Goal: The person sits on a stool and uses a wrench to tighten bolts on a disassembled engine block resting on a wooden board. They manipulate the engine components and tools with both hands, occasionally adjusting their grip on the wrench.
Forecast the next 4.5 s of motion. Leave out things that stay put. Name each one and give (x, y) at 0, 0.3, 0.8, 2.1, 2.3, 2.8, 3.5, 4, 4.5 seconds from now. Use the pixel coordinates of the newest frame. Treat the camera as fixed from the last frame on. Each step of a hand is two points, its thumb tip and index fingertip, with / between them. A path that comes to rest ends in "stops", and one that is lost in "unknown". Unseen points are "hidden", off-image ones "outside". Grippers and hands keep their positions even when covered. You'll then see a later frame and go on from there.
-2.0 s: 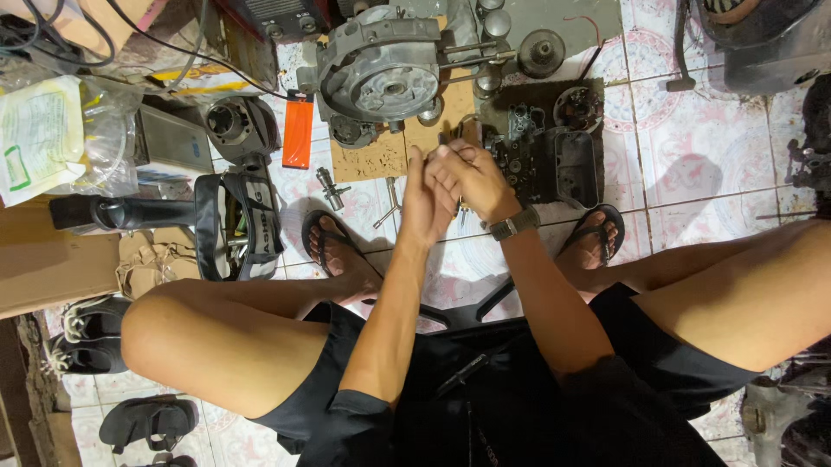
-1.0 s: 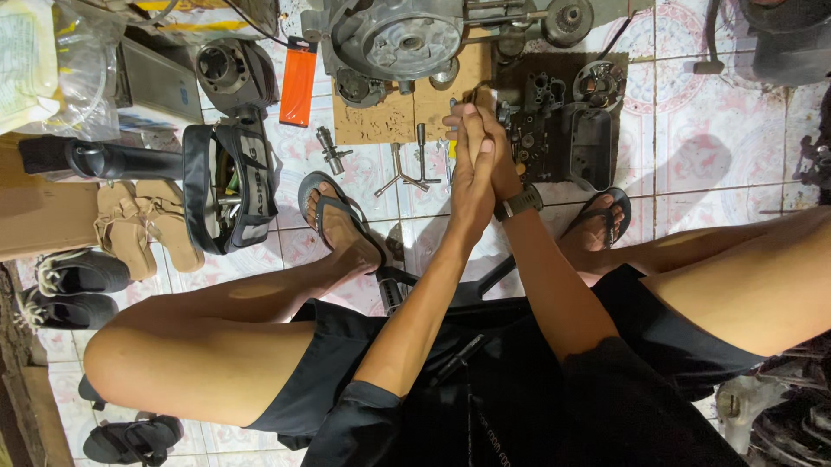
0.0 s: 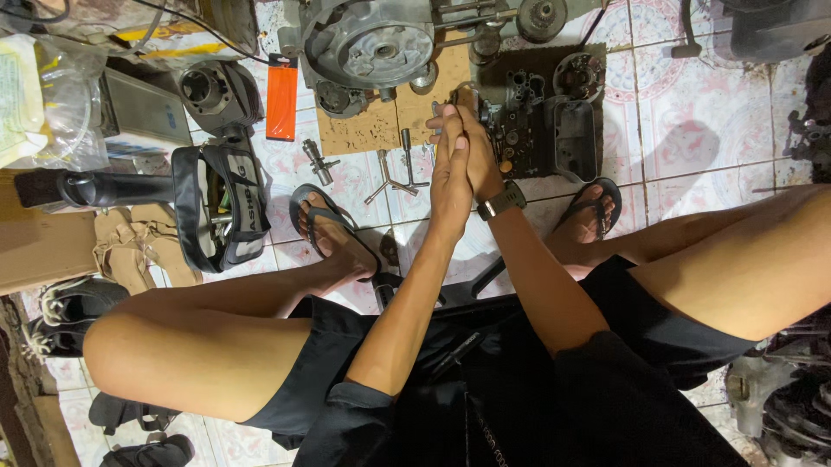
silver metal wrench: (432, 158) (432, 158) (432, 158) (432, 158) (432, 153) (429, 161) (548, 24) outside outside
left hand: (463, 133)/(449, 111) (466, 137)/(456, 113) (392, 136)/(450, 121) (380, 165)/(389, 165) (380, 166)/(389, 165) (394, 162)/(401, 161) outside outside/(426, 12) (481, 18)/(484, 15)
right hand: (449, 111)/(432, 112) (455, 113)/(439, 107) (456, 125)/(445, 112) (439, 174)/(439, 171) (435, 184)/(441, 171) (435, 187)/(443, 172) (558, 29)/(563, 31) outside outside

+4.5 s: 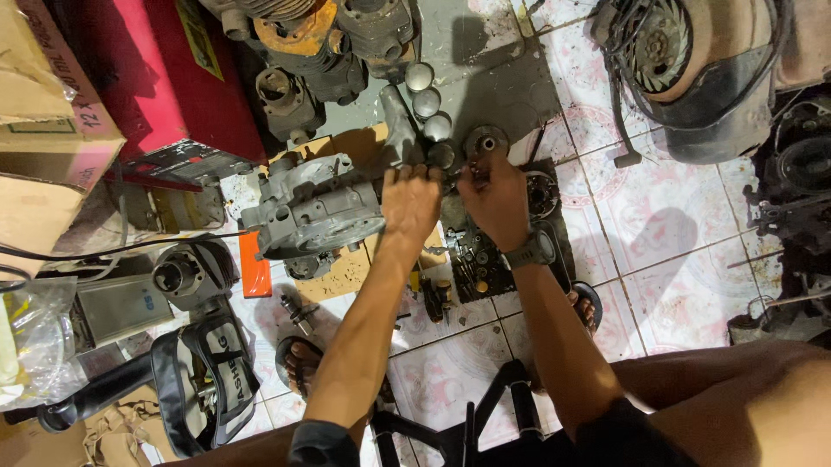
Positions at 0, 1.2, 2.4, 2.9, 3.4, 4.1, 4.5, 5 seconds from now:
silver metal wrench: (473, 174) (459, 208) (470, 175) (462, 207) (466, 203) (467, 196) (458, 203) (463, 181)
left hand: (425, 194)/(428, 190) (438, 192)/(438, 185) stops
right hand: (469, 166)/(477, 169) (463, 218)/(468, 213) (473, 169)/(477, 160) (468, 217)/(474, 216) (467, 226)/(472, 219) (473, 201)/(476, 203) (465, 216)/(472, 215) (448, 184)/(445, 180)

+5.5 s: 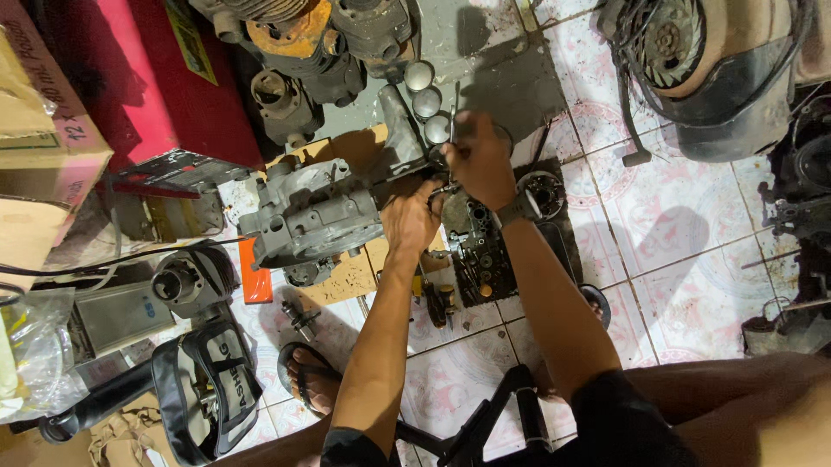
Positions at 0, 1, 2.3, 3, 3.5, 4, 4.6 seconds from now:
silver metal wrench: (453, 134) (458, 203) (469, 219) (462, 174) (461, 154) (471, 214) (464, 173)
right hand: (444, 143)/(458, 121) (459, 211)/(457, 199) (474, 220)/(473, 219) (470, 178)/(460, 160) (448, 159)/(457, 154) (477, 223)/(478, 220) (467, 175)/(462, 159)

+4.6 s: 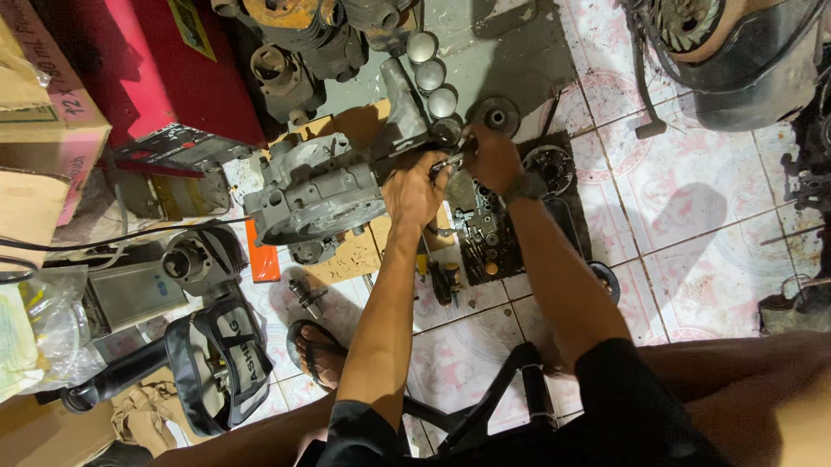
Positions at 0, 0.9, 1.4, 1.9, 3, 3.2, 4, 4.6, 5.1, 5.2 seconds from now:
silver metal wrench: (466, 147) (474, 164) (474, 192) (468, 149) (475, 179) (476, 198) (470, 135) (479, 161) (483, 162) (477, 156)
right hand: (469, 149)/(464, 132) (479, 162)/(473, 151) (476, 199)/(475, 189) (469, 154)/(468, 139) (470, 166)/(466, 164) (480, 196)/(477, 193) (468, 131)/(461, 126) (475, 157)/(473, 148) (485, 160)/(479, 183) (464, 150)/(468, 184)

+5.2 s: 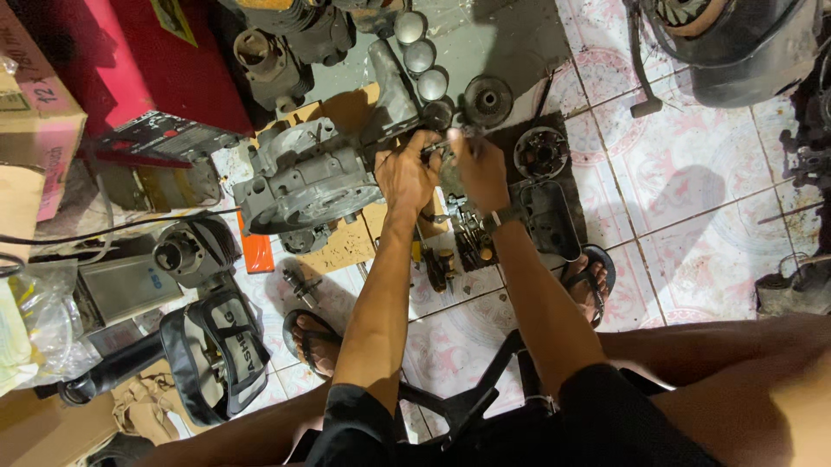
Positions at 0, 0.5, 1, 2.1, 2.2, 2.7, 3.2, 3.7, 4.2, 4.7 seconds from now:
silver metal wrench: (466, 135) (465, 135) (487, 159) (452, 173) (452, 171) (447, 171) (446, 170) (507, 136) (464, 135) (456, 150)
right hand: (453, 129)/(459, 165) (449, 136)/(441, 130) (468, 167)/(475, 167) (455, 180)/(463, 186) (454, 179)/(461, 185) (452, 187)/(455, 186) (456, 189)/(455, 192) (506, 133)/(504, 106) (458, 133)/(446, 128) (448, 144)/(442, 138)

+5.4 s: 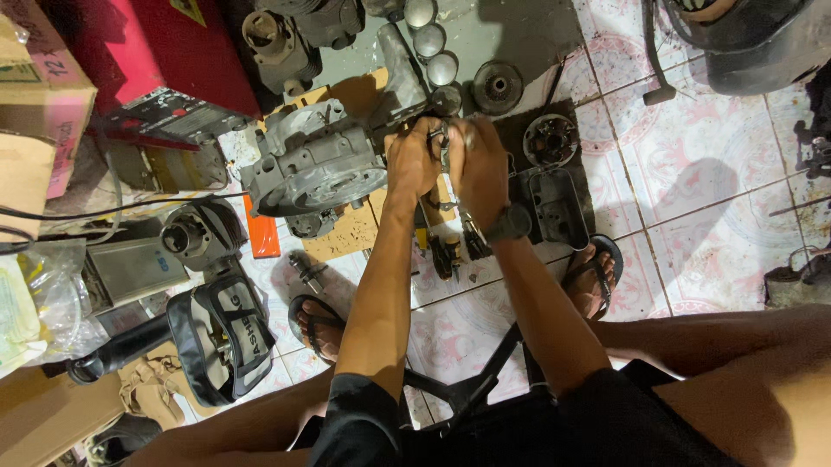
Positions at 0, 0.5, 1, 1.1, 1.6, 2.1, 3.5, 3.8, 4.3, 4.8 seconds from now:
silver metal wrench: (462, 136) (459, 164) (460, 164) (457, 166) (462, 160) (459, 143) (468, 158) (467, 166) (463, 157) (460, 125)
left hand: (437, 142)/(437, 131) (438, 140)/(439, 129) (455, 144)/(443, 130) stops
right hand: (456, 128)/(450, 123) (455, 161)/(456, 149) (464, 180)/(462, 159) (459, 183)/(460, 166) (459, 167)/(458, 154) (454, 154)/(459, 145) (464, 151)/(462, 141) (466, 166)/(464, 156) (461, 173)/(458, 172) (460, 125)/(454, 110)

